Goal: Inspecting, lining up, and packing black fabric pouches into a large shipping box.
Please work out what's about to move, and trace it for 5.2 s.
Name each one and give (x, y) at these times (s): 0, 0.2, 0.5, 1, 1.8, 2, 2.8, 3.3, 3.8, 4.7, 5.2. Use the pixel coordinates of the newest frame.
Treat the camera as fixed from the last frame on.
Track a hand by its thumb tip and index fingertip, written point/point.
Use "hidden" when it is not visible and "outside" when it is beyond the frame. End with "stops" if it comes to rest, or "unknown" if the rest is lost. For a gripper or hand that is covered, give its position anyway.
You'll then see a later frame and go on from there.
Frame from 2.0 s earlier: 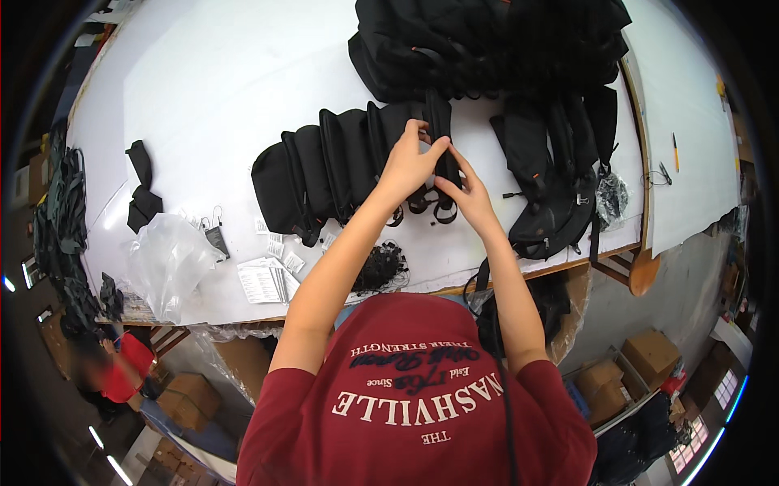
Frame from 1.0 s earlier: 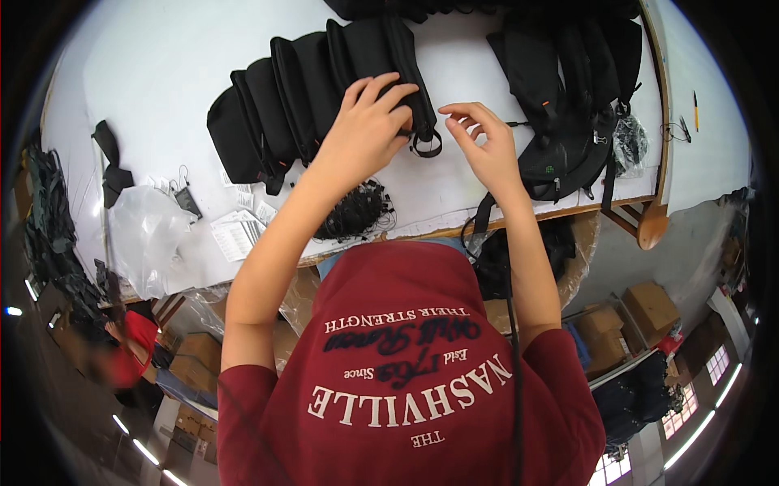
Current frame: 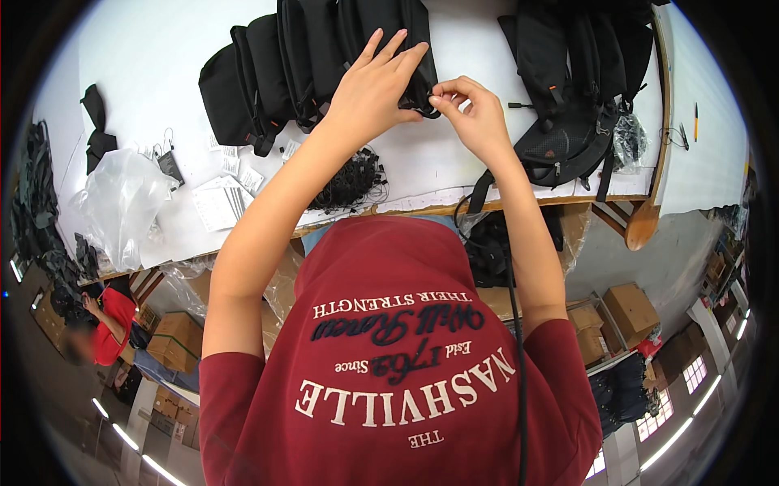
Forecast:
black zippered pouch with logo: (539, 55) (539, 55) (539, 55) (548, 64) (393, 186) (393, 186) (393, 186) (393, 186) (393, 186) (393, 183) (401, 188)
left hand: (415, 109)/(429, 47) (416, 113)/(430, 47) (420, 132)/(424, 43) (356, 141)/(341, 86) (375, 136)/(359, 122) (387, 118)/(363, 114) (388, 96)/(366, 100) (393, 98)/(367, 104) (385, 97)/(372, 105) (381, 154)/(366, 128) (384, 163)/(371, 147)
right hand: (433, 102)/(435, 95) (435, 105)/(435, 95) (516, 59)/(549, 39) (560, 109)/(559, 84) (411, 92)/(414, 82) (366, 74)/(373, 65) (376, 82)/(385, 75) (373, 72)/(382, 64) (371, 68)/(381, 62) (465, 106)/(462, 100) (445, 173)/(452, 150)

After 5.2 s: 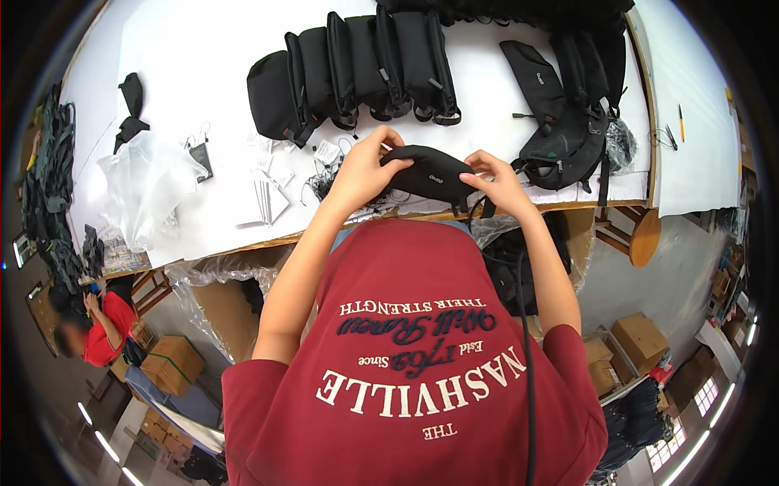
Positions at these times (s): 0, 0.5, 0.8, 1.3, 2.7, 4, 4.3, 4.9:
black zippered pouch with logo: (426, 174) (397, 150) (393, 152) (363, 175) (356, 209) (383, 292) (394, 330) (396, 325)
left hand: (408, 163)/(397, 149) (389, 163)/(374, 124) (419, 234)/(410, 225) (362, 165)/(391, 141) (354, 164)/(377, 149) (331, 289)/(344, 275) (345, 336)/(341, 312) (357, 328)/(333, 312)
right hand: (461, 178)/(466, 160) (446, 148)/(439, 149) (443, 147)/(434, 150) (411, 178)/(389, 182) (415, 272)/(416, 255) (465, 291)/(455, 285) (479, 345)/(463, 313) (470, 315)/(486, 291)

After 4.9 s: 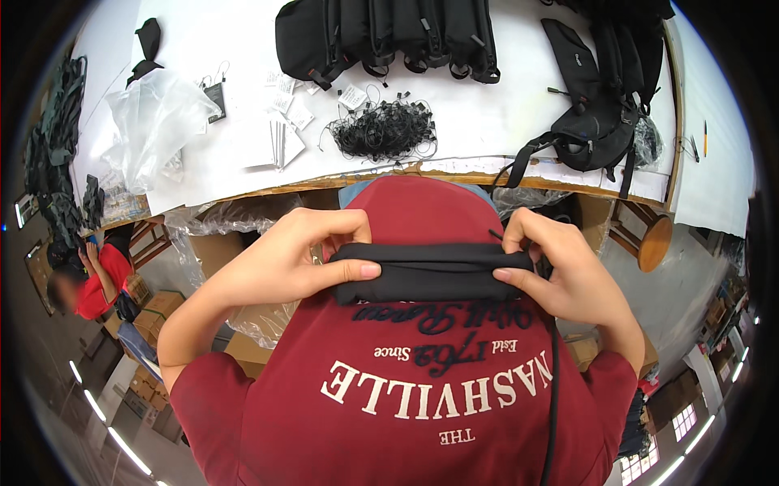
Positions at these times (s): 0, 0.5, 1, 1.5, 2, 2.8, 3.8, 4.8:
black zippered pouch with logo: (428, 272) (430, 278) (438, 269) (453, 232) (440, 187) (559, 72) (505, 28) (502, 30)
left hand: (376, 277)/(350, 257) (392, 268)/(361, 263) (406, 287)/(376, 255) (438, 233)/(384, 231) (390, 188)/(397, 160) (403, 65)/(403, 48) (510, 40)/(524, 28) (538, 27)/outside
right hand: (500, 276)/(521, 251) (486, 262)/(507, 246) (476, 274)/(488, 250) (484, 241)/(511, 222) (494, 166)/(486, 156) (591, 105)/(592, 93) (495, 61)/(502, 66) (594, 65)/(560, 58)

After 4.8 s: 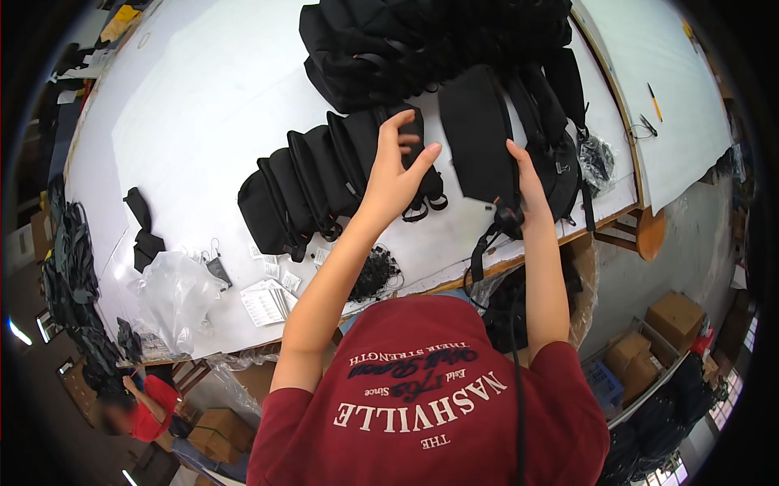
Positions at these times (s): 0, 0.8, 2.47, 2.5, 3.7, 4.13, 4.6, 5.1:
black zippered pouch with logo: (480, 136) (392, 202) (367, 221) (373, 231) (398, 373) (399, 399) (402, 389) (473, 126)
left hand: (437, 148)/(413, 116) (364, 210)/(398, 204) (340, 232)/(352, 213) (342, 237)/(354, 218) (351, 396)/(348, 381) (359, 416)/(348, 405) (360, 389)/(354, 385) (255, 212)/(235, 210)
right hand: (508, 141)/(477, 146) (452, 238)/(416, 206) (423, 296)/(428, 282) (428, 289)/(433, 273) (469, 375)/(447, 372) (452, 391)/(445, 377) (451, 375)/(457, 365) (495, 153)/(488, 141)

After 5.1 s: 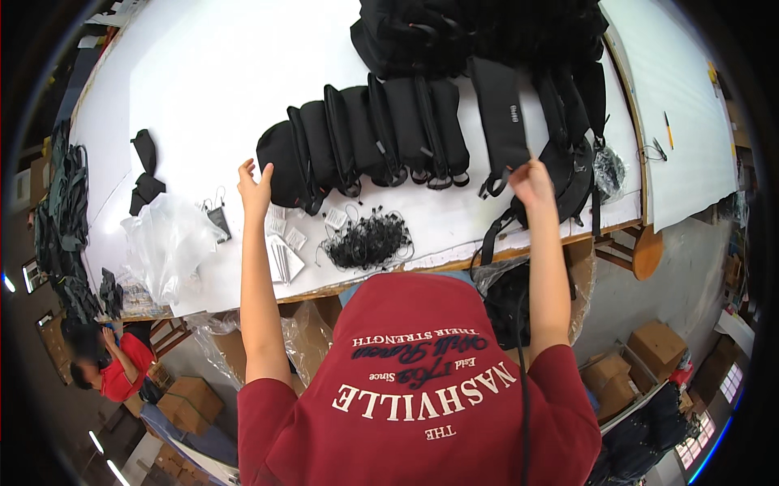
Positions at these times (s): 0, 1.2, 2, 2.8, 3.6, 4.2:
row of black fabric pouches: (363, 139) (385, 137) (324, 150) (248, 354) (274, 358) (321, 337)
black zippered pouch with logo: (502, 117) (470, 117) hidden hidden hidden hidden
left hand: (270, 164)/(249, 159) (345, 150)/(316, 136) (295, 199)/(263, 173) (270, 371)/(264, 369) (287, 377)/(286, 373) (330, 353)/(333, 350)
right hand: (520, 145)/(514, 134) (447, 140)/(471, 119) (419, 153)/(439, 114) (258, 329)/(250, 297) (275, 347)/(263, 319) (326, 325)/(318, 306)

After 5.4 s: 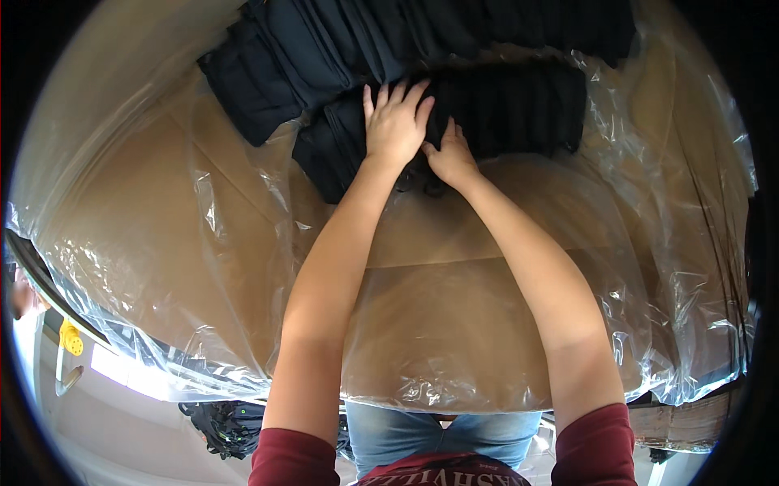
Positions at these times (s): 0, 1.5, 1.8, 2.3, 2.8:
row of black fabric pouches: (371, 140) (391, 173) stops
left hand: (430, 100)/(425, 78) (412, 227)/(407, 212) (371, 302)/(368, 289) (449, 358)/(446, 340) (377, 334)/(383, 319)
right hand: (422, 144)/(449, 114) (619, 316)/(603, 284) unknown

